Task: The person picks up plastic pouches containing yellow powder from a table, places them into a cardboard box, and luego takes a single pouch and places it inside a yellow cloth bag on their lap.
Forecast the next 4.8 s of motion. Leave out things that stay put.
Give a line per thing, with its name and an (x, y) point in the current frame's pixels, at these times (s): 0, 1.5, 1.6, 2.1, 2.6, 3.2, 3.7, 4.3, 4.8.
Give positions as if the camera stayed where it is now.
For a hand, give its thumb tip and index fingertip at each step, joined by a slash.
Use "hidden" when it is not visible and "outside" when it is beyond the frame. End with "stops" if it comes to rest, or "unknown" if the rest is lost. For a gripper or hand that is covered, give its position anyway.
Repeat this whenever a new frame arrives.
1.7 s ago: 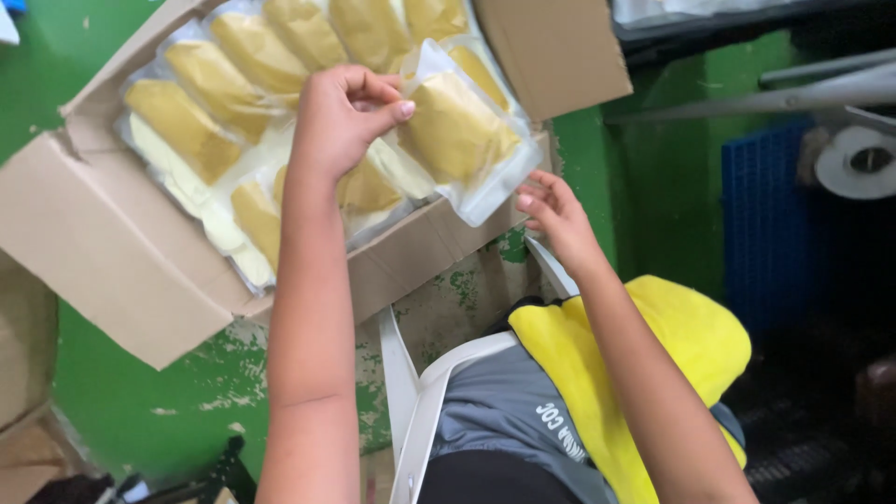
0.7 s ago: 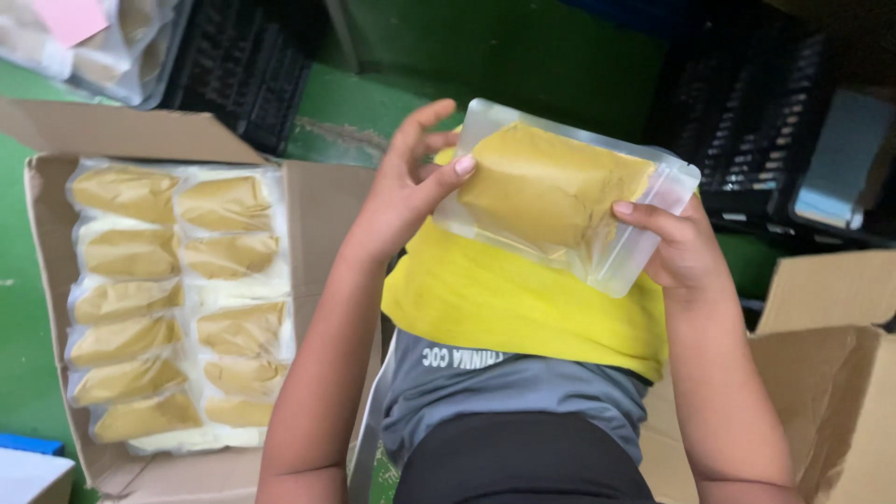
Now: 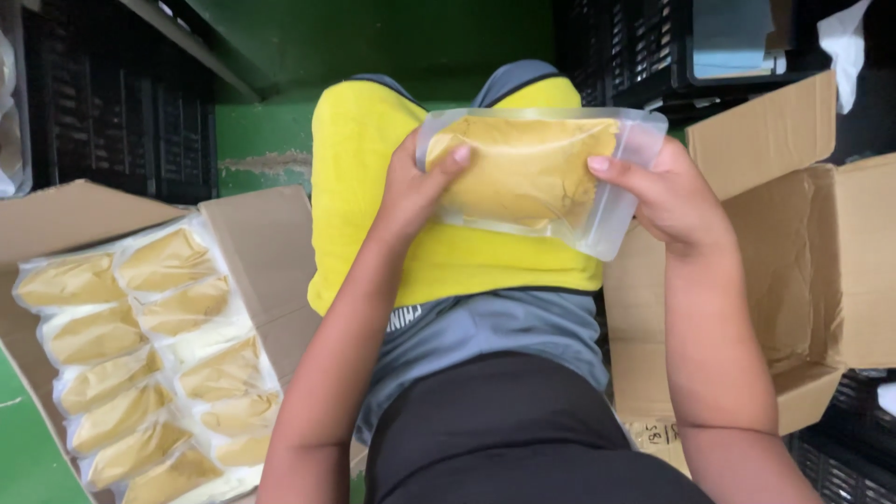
clear pouch of yellow powder: (538, 176) (484, 178) (462, 171) (384, 147) (385, 153) (455, 163) (425, 174) (482, 124) (524, 183)
yellow cloth with dark trim: (455, 224) (455, 224) (455, 224) (453, 211) (452, 204) (453, 210) (458, 209) (488, 209) (445, 211)
left hand: (469, 151)/(452, 129) (480, 180)/(457, 165) (451, 162)/(435, 159) (348, 138)/(366, 141) (349, 143)/(369, 144) (426, 116)/(433, 138) (362, 137)/(343, 161) (510, 175)/(504, 190) (571, 253)/(554, 251)
right hand: (579, 165)/(586, 134) (589, 129)/(573, 96) (536, 146)/(562, 101) (495, 196)/(492, 167) (486, 187)/(503, 133) (546, 166)/(570, 125) (580, 181)/(568, 196) (672, 222)/(653, 206) (578, 238)/(565, 232)

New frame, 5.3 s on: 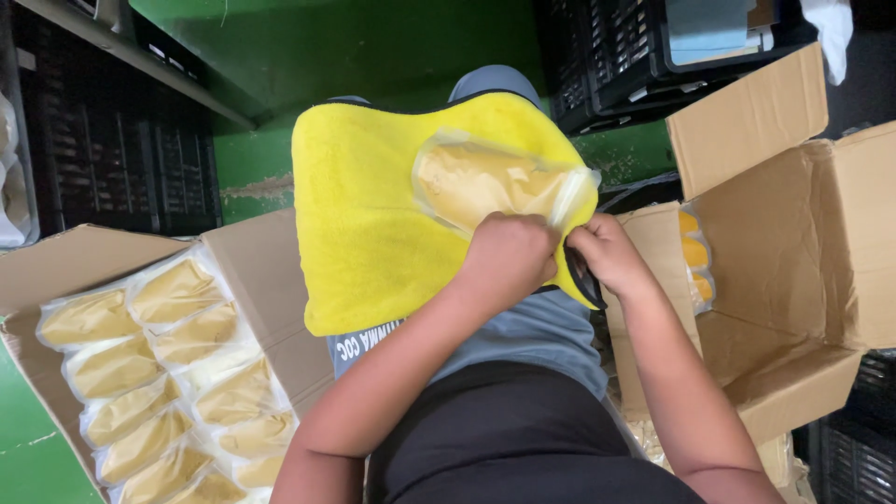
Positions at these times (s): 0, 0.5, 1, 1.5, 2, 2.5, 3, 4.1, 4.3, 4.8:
clear pouch of yellow powder: (504, 188) (499, 191) (501, 186) (497, 209) (496, 208) (491, 207) (490, 205) (499, 200) (506, 203) (489, 173)
left hand: (545, 252)/(534, 260) (562, 257)/(548, 255) (581, 261)/(554, 259) (573, 172)/(562, 179) (564, 169)/(548, 184) (562, 169)/(549, 184) (563, 173)/(540, 183) (570, 156)/(557, 169) (579, 164)/(566, 174) (555, 238)/(537, 231)
right hand: (571, 237)/(559, 239) (573, 218)/(580, 188) (574, 192)/(581, 169) (582, 199)/(572, 192) (584, 190)/(568, 188) (569, 184)/(559, 187) (576, 178)/(561, 187) (540, 250)/(533, 226) (548, 257)/(536, 235) (575, 215)/(573, 180)

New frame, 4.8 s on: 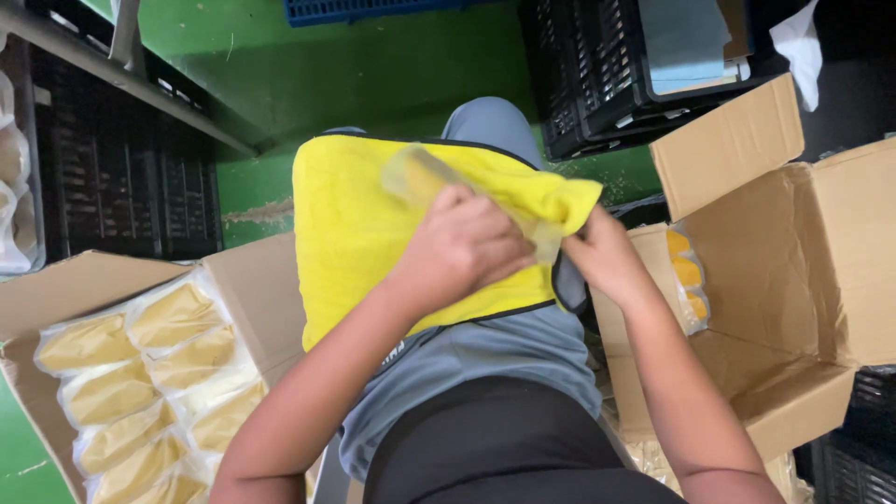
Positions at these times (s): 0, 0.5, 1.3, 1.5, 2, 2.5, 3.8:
clear pouch of yellow powder: (473, 200) (473, 243) (463, 243) (462, 244) (460, 242) (462, 243) (462, 233)
left hand: (537, 260)/(520, 254) (541, 204)/(532, 204) (536, 209)/(531, 216) (534, 208)/(532, 217) (528, 197)/(529, 207) (528, 198)/(529, 209) (511, 198)/(499, 205)
right hand: (561, 237)/(559, 204) (556, 238)/(552, 223) (546, 225)/(546, 212) (543, 233)/(548, 211) (552, 220)/(543, 208) (557, 207)/(547, 201) (555, 255)/(561, 226)

